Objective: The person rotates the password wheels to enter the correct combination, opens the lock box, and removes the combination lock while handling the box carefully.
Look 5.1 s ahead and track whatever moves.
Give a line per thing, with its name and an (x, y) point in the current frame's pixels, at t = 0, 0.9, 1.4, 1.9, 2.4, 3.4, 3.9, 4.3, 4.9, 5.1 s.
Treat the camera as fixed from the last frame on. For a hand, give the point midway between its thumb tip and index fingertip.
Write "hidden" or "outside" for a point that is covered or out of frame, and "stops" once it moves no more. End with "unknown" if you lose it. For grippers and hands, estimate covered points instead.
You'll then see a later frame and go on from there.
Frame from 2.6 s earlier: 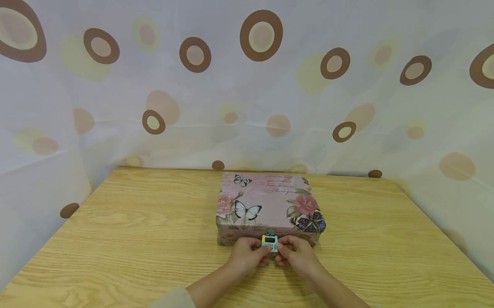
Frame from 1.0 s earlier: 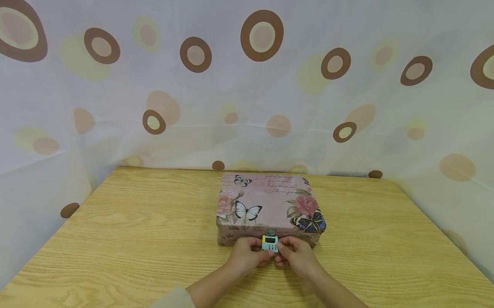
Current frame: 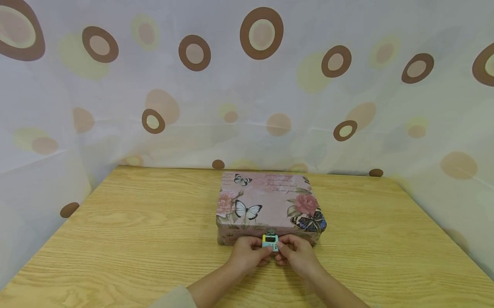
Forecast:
left hand: (276, 245) (276, 247) (276, 247) (274, 241) (271, 237) stops

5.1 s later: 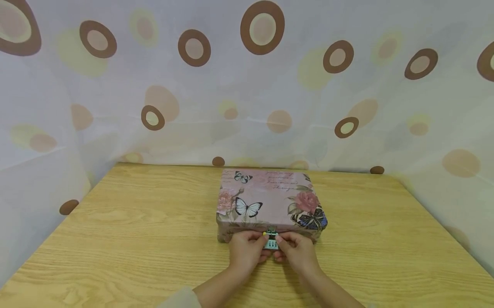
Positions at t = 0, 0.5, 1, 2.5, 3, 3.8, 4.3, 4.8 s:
left hand: (272, 232) (272, 233) (271, 234) (278, 243) (276, 244) (276, 244) (272, 234) (272, 234)

